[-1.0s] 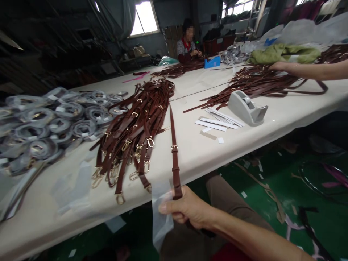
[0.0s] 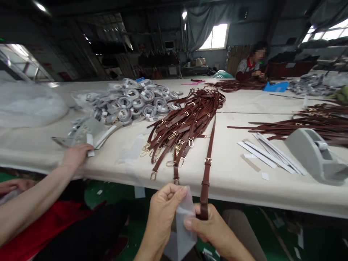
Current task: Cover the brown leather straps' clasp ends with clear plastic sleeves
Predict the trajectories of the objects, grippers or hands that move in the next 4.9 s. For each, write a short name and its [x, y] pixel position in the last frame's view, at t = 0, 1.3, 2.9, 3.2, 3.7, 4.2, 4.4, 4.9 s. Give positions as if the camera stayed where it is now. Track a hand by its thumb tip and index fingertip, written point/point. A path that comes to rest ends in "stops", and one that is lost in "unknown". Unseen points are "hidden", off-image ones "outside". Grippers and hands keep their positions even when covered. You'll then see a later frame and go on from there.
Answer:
brown leather strap with gold buckle: [208, 161] [201, 158] [217, 146] [209, 151] [207, 156] [202, 168] [205, 162] [191, 173]
clear plastic sleeve: [184, 223] [179, 205] [175, 213] [176, 214] [178, 211] [172, 223] [170, 227] [168, 235]
left hand: [188, 188]/[184, 197] [183, 207]/[180, 215] [180, 213]/[182, 208] [181, 215]/[181, 212] [186, 217]/[183, 217] unknown
right hand: [187, 225]/[192, 231] [183, 208]/[186, 204] [203, 154]/[203, 168] [189, 173]/[194, 177] [181, 189]/[187, 192] [199, 167]/[190, 176] [194, 173]/[181, 184] [188, 191]/[167, 202]

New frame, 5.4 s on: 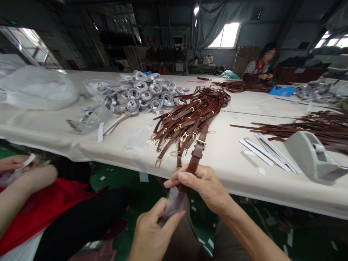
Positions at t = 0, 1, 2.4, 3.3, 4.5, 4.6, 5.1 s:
brown leather strap with gold buckle: [199, 149] [191, 150] [187, 135] [190, 149] [201, 158] stops
clear plastic sleeve: [174, 204] [173, 200] [179, 202] [170, 196] [176, 211] [176, 211] [180, 208]
left hand: [180, 211]/[172, 221] [177, 201]/[177, 203] [185, 206]/[187, 206] [180, 197]/[178, 200] [182, 212]/[180, 215] [182, 211]/[180, 214] [188, 209]/[186, 205]
right hand: [182, 175]/[174, 182] [173, 174]/[163, 179] [174, 156]/[164, 158] [170, 181]/[160, 179] [192, 157]/[182, 160] [191, 154]/[183, 158] [191, 156]/[180, 162]

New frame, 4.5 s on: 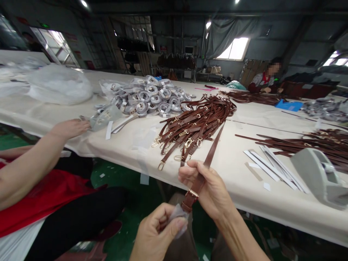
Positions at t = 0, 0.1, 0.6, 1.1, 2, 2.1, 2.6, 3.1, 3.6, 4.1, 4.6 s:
brown leather strap with gold buckle: [207, 165] [207, 165] [208, 166] [200, 168] [198, 173] [201, 173] [214, 173] [225, 177] [219, 171] [219, 174] [217, 177]
clear plastic sleeve: [178, 217] [178, 217] [182, 214] [170, 223] [170, 225] [171, 225] [177, 225] [177, 224] [184, 226] [180, 223] [178, 219]
left hand: [185, 218]/[181, 222] [185, 218]/[181, 221] [191, 216]/[188, 212] [177, 227]/[173, 224] [178, 231]/[175, 216] [177, 227]/[175, 214] [179, 227]/[173, 232] [183, 231]/[179, 238] [191, 230]/[187, 238] [189, 230]/[184, 236] [187, 227]/[184, 227]
right hand: [199, 163]/[188, 165] [198, 160]/[190, 163] [199, 162]/[186, 166] [177, 188]/[167, 196] [175, 187]/[170, 198] [177, 185]/[171, 198] [192, 180]/[184, 192] [201, 180]/[193, 190] [193, 179]/[186, 187] [197, 182]/[189, 190] [190, 189]/[182, 198]

